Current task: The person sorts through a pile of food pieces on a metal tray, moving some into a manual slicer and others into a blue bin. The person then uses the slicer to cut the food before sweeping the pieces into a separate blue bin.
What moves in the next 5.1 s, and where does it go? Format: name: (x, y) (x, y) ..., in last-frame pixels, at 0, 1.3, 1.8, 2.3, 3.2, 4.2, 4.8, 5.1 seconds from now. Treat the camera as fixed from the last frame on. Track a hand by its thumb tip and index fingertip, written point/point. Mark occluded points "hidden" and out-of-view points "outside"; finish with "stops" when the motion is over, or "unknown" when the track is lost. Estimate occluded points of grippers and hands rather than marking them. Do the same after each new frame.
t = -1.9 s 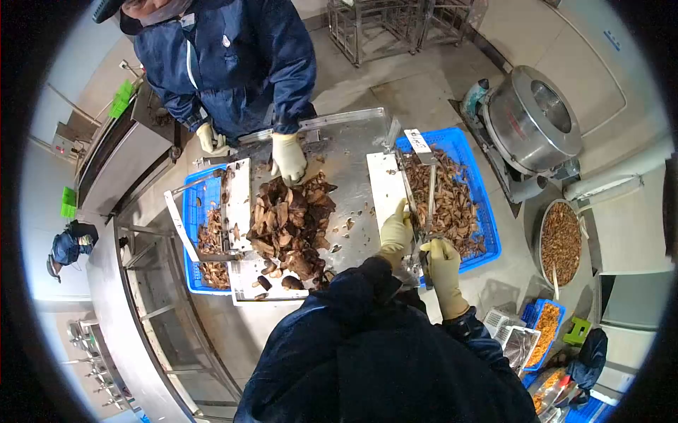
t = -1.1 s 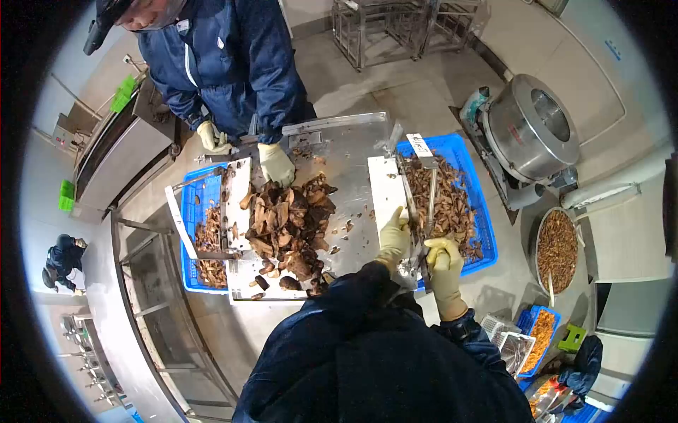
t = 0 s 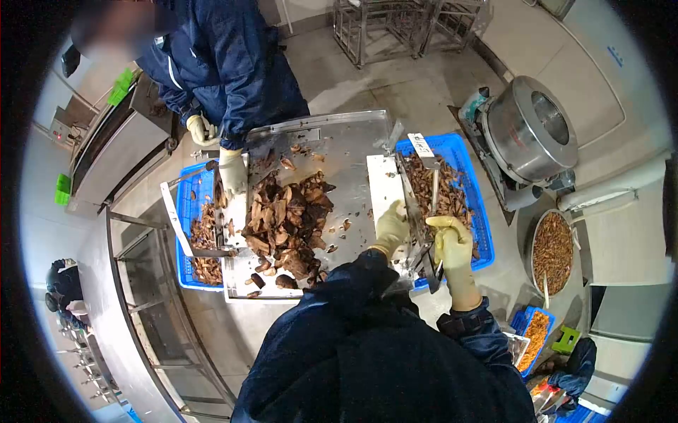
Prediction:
metal slicer blade lever: (421, 224) (412, 229) (412, 231) (421, 233) (425, 251) (415, 235) (423, 230) (419, 227)
left hand: (406, 222)/(399, 201) (402, 217)/(400, 206) (400, 220)/(402, 207) (404, 214)/(406, 206) (382, 214)/(386, 202) (369, 252)/(371, 237) (406, 212)/(399, 203) (402, 213)/(396, 205)
right hand: (445, 229)/(432, 222) (430, 257)/(420, 254) (426, 260)/(418, 260) (414, 265)/(411, 260) (419, 271)/(419, 262) (427, 262)/(421, 259) (438, 250)/(429, 243) (433, 248)/(424, 250)

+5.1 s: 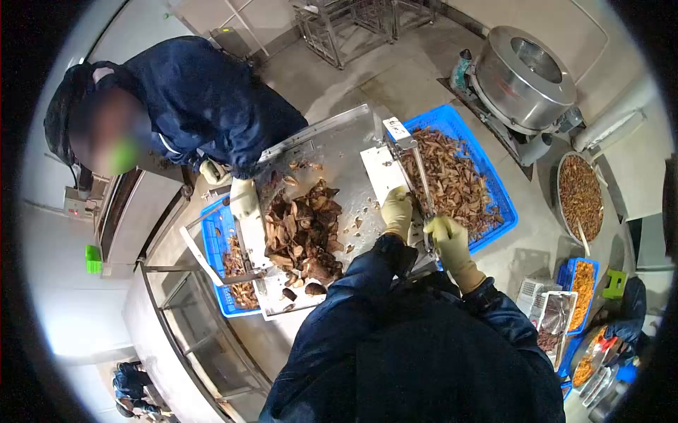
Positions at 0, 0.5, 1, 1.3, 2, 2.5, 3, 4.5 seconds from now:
left hand: (407, 197)/(400, 191) (408, 199)/(399, 191) (409, 199)/(403, 189) (408, 198)/(403, 190) (408, 202)/(408, 189) (408, 195)/(403, 183) (408, 192)/(404, 182) (336, 223)/(336, 212)
right hand: (436, 224)/(428, 228) (439, 221)/(432, 234) (437, 230)/(430, 242) (441, 218)/(431, 223) (439, 220)/(431, 227) (436, 234)/(431, 242) stops

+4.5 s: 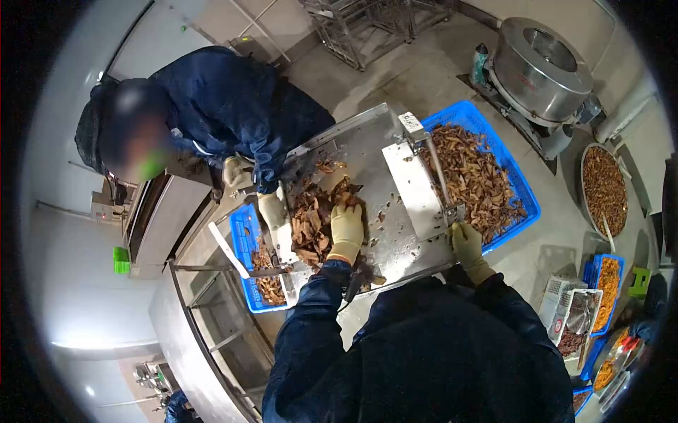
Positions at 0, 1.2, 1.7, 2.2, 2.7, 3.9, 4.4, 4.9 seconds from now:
metal slicer blade lever: (440, 201) (437, 201) (437, 200) (440, 203) (438, 201) (434, 202) stops
large brown food piece: (347, 201) (425, 197) (426, 189) stops
left hand: (359, 217)/(359, 207) (420, 202)/(413, 200) (426, 196)/(420, 188) (426, 194)/(425, 189) (429, 197)/(427, 193) (429, 196)/(420, 181) stops
right hand: (455, 225)/(451, 234) (455, 206)/(446, 213) (454, 203)/(445, 212) (456, 223)/(450, 231) (459, 220)/(453, 229) (458, 226)/(449, 232) (453, 201)/(446, 218) (456, 207)/(449, 225)

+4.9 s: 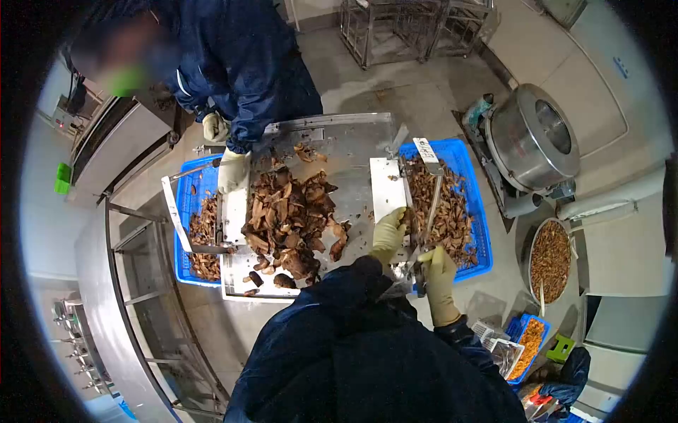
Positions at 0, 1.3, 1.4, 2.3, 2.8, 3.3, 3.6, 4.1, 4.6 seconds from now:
right hand: (438, 247)/(425, 261) (439, 247)/(425, 259) (440, 246)/(427, 258) (425, 259)/(416, 269) (428, 258)/(418, 267) (424, 259)/(416, 269) (427, 256)/(417, 268) (429, 252)/(419, 264) (425, 257)/(416, 269)

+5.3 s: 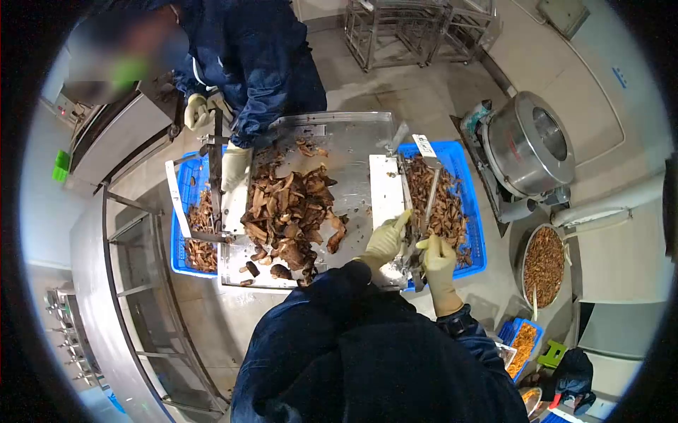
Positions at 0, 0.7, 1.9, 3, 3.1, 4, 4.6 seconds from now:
brown food piece: (336, 238) (336, 238) (325, 229) (402, 205) (402, 206) (401, 207) (402, 212)
left hand: (394, 233)/(405, 207) (396, 223)/(395, 208) (319, 237)/(321, 225) (400, 212)/(394, 201) (405, 212)/(396, 201) (403, 213)/(397, 201) (401, 221)/(400, 205)
right hand: (432, 237)/(421, 247) (441, 206)/(427, 220) (431, 231)/(419, 242) (431, 242)/(419, 249) (431, 240)/(419, 252) (426, 249)/(417, 257) (423, 251)/(414, 262)

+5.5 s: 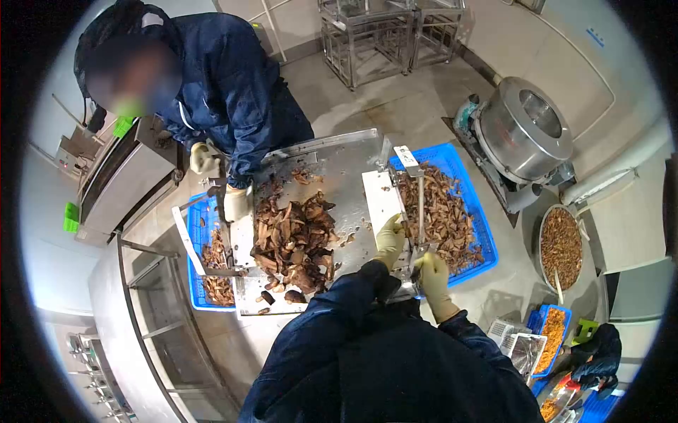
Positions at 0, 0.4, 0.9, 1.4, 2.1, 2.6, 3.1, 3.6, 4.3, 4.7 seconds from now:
small brown food scrap: hidden hidden hidden hidden hidden (360, 218) (365, 232) (404, 227) stops
left hand: (401, 230)/(399, 214) (400, 229)/(399, 215) (402, 230)/(396, 212) (402, 231)/(398, 217) (346, 236)/(346, 232) (358, 226)/(360, 213) (361, 233)/(366, 229) (395, 235)/(404, 216) (399, 232)/(403, 215) (397, 229)/(398, 208)
right hand: (427, 255)/(419, 265) (430, 250)/(421, 260) (429, 250)/(420, 260) (427, 261)/(419, 269) (424, 262)/(416, 269) (424, 261)/(414, 269) (425, 261)/(415, 268) (427, 259)/(417, 264) (433, 248)/(422, 251) (437, 240)/(423, 251)

